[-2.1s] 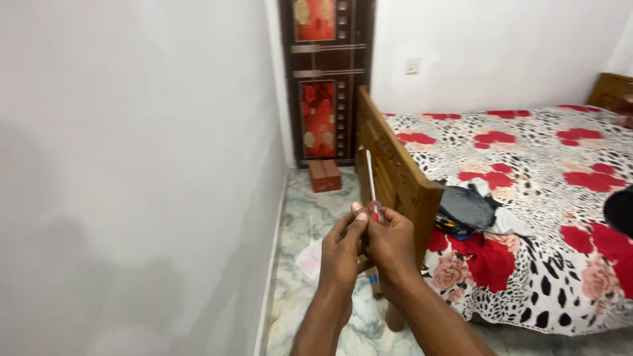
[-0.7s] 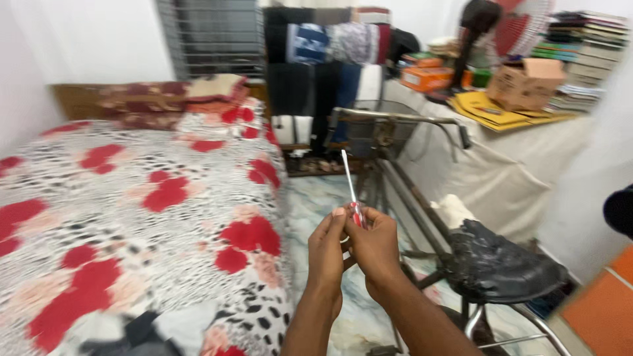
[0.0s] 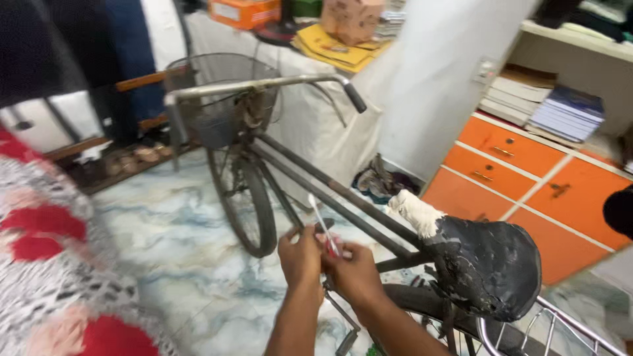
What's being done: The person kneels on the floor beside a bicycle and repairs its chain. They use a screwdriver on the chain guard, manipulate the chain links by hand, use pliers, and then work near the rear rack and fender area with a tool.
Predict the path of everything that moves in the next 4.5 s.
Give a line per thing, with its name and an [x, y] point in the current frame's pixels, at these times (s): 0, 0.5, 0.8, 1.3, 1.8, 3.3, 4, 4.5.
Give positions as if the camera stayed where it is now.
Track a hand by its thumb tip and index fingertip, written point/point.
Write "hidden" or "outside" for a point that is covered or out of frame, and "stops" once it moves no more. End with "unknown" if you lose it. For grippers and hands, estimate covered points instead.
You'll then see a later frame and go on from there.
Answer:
red-handled screwdriver: [327, 235] [336, 256] [341, 236] [329, 243] [345, 256] [347, 268] [336, 268] [343, 271]
left hand: [310, 225]/[307, 226] [314, 228]/[315, 228] [322, 216]/[328, 217] [315, 228]/[319, 231] [320, 246]/[318, 252] [331, 257]/[333, 249] [332, 250]/[333, 251] [330, 248]/[332, 249]
right hand: [323, 249]/[322, 252] [327, 270]/[329, 276] [333, 245]/[332, 251] [324, 248]/[323, 257] [344, 258]/[342, 267] [351, 272]/[353, 269] [335, 273]/[339, 265] [341, 272]/[346, 270]

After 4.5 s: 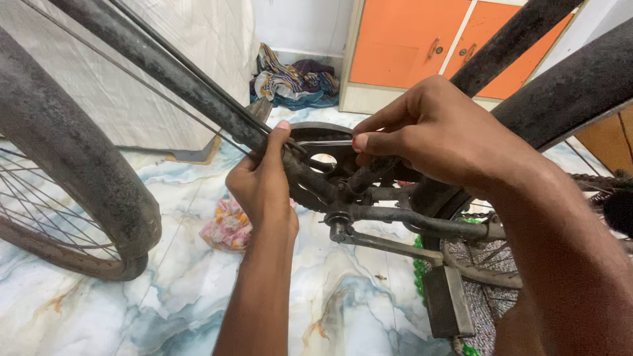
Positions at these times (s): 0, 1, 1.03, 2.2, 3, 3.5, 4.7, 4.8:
red-handled screwdriver: [354, 142] [353, 144] [352, 144] [345, 145] [343, 134] [339, 141] [341, 149] [338, 152]
right hand: [356, 142]/[355, 139] [355, 142]/[357, 145] [355, 142]/[356, 144] [350, 162]/[345, 147] [358, 135]/[346, 137] [349, 152]/[345, 126] [331, 166]/[348, 137] [346, 169]/[340, 145]

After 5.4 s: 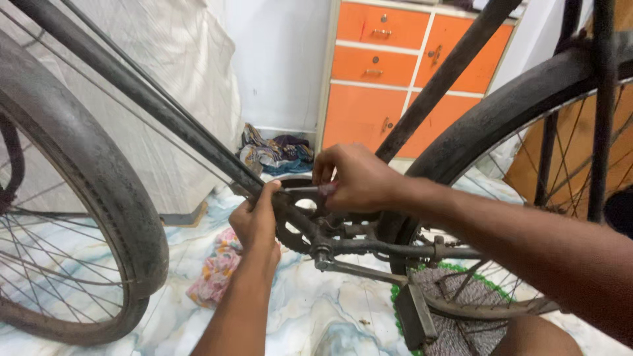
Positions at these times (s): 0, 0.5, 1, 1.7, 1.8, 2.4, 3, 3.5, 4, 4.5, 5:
red-handled screwdriver: [321, 188] [316, 188] [318, 192] [314, 181] [315, 184] [312, 189] [309, 188] [311, 182] [307, 181] [314, 183] [306, 179]
right hand: [326, 191]/[320, 182] [313, 192]/[325, 180] [306, 188]/[329, 203] [307, 171]/[319, 176] [315, 190]/[320, 174] [307, 201]/[317, 184] [304, 186]/[314, 183] [303, 168]/[316, 178] [311, 178]/[309, 178] [303, 176]/[317, 176] [307, 178]/[314, 174]

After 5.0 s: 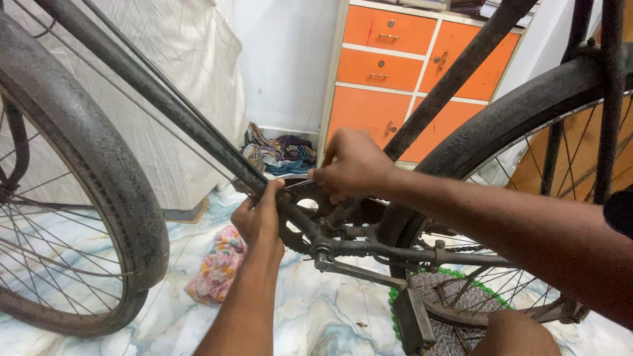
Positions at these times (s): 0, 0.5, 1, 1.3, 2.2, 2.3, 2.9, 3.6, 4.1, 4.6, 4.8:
right hand: [317, 177]/[324, 174] [327, 189]/[328, 186] [321, 192]/[321, 175] [326, 189]/[324, 181] [311, 180]/[315, 178] [311, 171]/[318, 169] [318, 179]/[326, 187] [326, 187]/[319, 177] [324, 188]/[318, 178] [321, 190]/[315, 183] [321, 193]/[317, 186]

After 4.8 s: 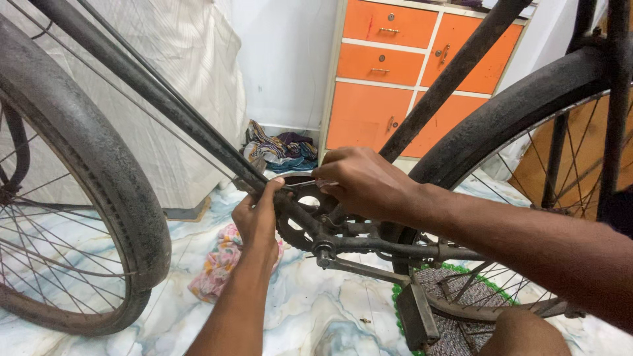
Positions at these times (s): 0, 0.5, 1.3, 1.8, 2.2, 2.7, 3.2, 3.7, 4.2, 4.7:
right hand: [322, 190]/[318, 183] [317, 168]/[324, 170] [319, 186]/[332, 173] [317, 190]/[338, 186] [325, 174]/[325, 170] [299, 169]/[308, 179] [314, 179]/[325, 176] [321, 166]/[332, 170] [322, 186]/[325, 174] [316, 175]/[323, 162]

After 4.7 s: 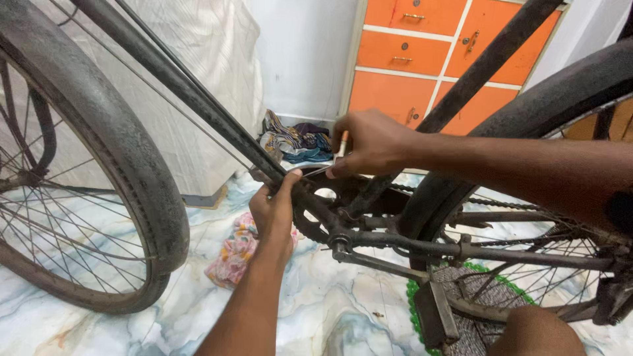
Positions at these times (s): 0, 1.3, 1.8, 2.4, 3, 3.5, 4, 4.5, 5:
right hand: [336, 169]/[343, 156] [343, 181]/[340, 180] [330, 156]/[332, 166] [345, 170]/[335, 165] [342, 175]/[336, 169] [341, 175]/[337, 171] [338, 170]/[348, 172] [347, 163]/[333, 158] [328, 148]/[330, 157]

